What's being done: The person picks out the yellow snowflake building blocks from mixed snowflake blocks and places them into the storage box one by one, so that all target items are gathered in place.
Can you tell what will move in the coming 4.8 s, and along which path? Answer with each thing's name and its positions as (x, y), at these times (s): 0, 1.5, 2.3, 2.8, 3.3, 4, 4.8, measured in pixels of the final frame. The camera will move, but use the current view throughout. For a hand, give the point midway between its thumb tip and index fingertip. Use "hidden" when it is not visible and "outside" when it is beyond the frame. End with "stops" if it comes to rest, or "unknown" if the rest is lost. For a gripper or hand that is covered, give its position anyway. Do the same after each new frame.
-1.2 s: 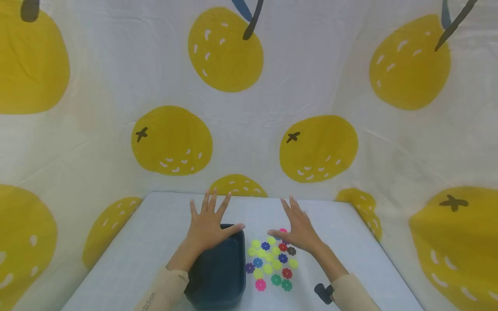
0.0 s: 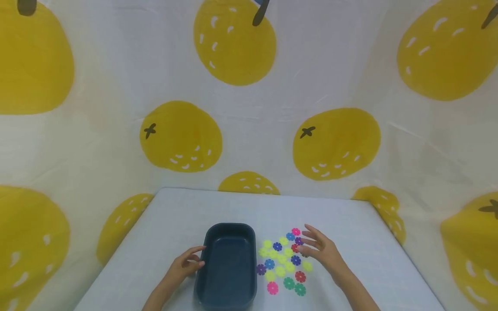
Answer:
yellow snowflake block: (283, 241) (283, 241) (283, 241) (286, 241) (287, 235) (253, 225) (225, 231)
right hand: (301, 236) (286, 242) (284, 242) (286, 245) (286, 237) (253, 225) (225, 234)

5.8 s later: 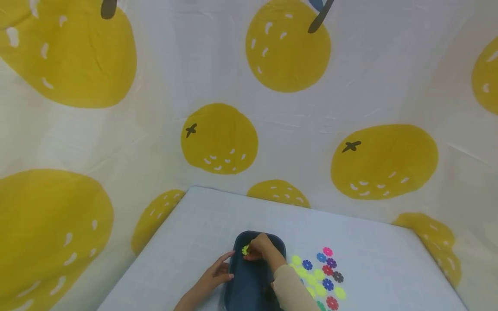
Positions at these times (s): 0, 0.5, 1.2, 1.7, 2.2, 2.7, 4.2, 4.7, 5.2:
right hand: (247, 252) (246, 253) (248, 250) (248, 248) (275, 236) (317, 237) (319, 271) stops

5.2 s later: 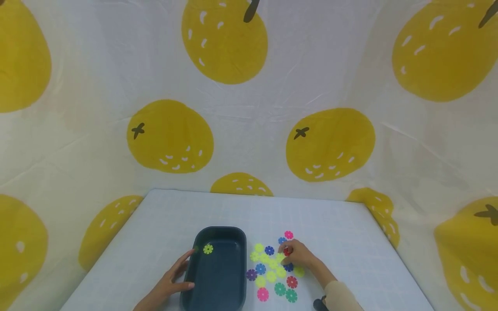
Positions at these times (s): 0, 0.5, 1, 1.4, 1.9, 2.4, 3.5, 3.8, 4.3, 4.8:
yellow snowflake block: (280, 257) (281, 256) (281, 253) (280, 250) (276, 245) (257, 239) (214, 240) (211, 242) (206, 254) (205, 261)
right hand: (280, 259) (279, 259) (279, 257) (280, 251) (274, 245) (255, 239) (211, 241) (209, 245) (206, 257) (205, 261)

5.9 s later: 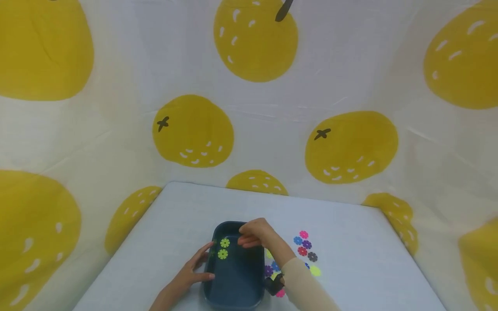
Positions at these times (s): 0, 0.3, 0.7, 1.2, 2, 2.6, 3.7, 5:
yellow snowflake block: (275, 246) (275, 246) (275, 246) (275, 246) (275, 246) (275, 246) (280, 244) (269, 230)
right hand: (238, 233) (254, 227) (277, 227) (280, 235) (276, 243) (276, 246) (278, 246) (265, 232)

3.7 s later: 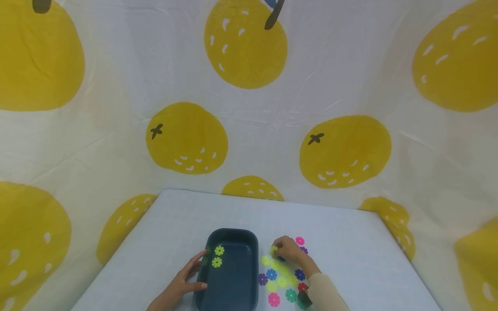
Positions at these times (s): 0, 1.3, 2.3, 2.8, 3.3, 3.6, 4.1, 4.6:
yellow snowflake block: (275, 251) (262, 236) (233, 241) (224, 250) (218, 258) (217, 265) (214, 271) (211, 272)
right hand: (272, 252) (258, 238) (228, 244) (220, 253) (217, 259) (213, 266) (212, 276) (212, 277)

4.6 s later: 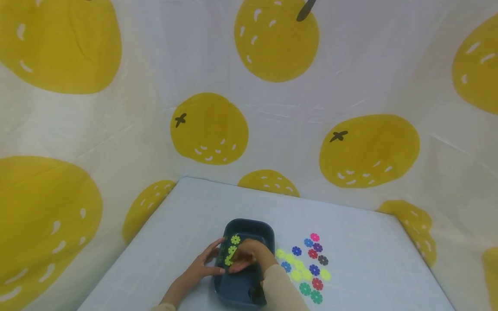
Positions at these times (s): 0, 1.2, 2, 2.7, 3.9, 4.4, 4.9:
right hand: (230, 265) (288, 238) (308, 271) (307, 274) stops

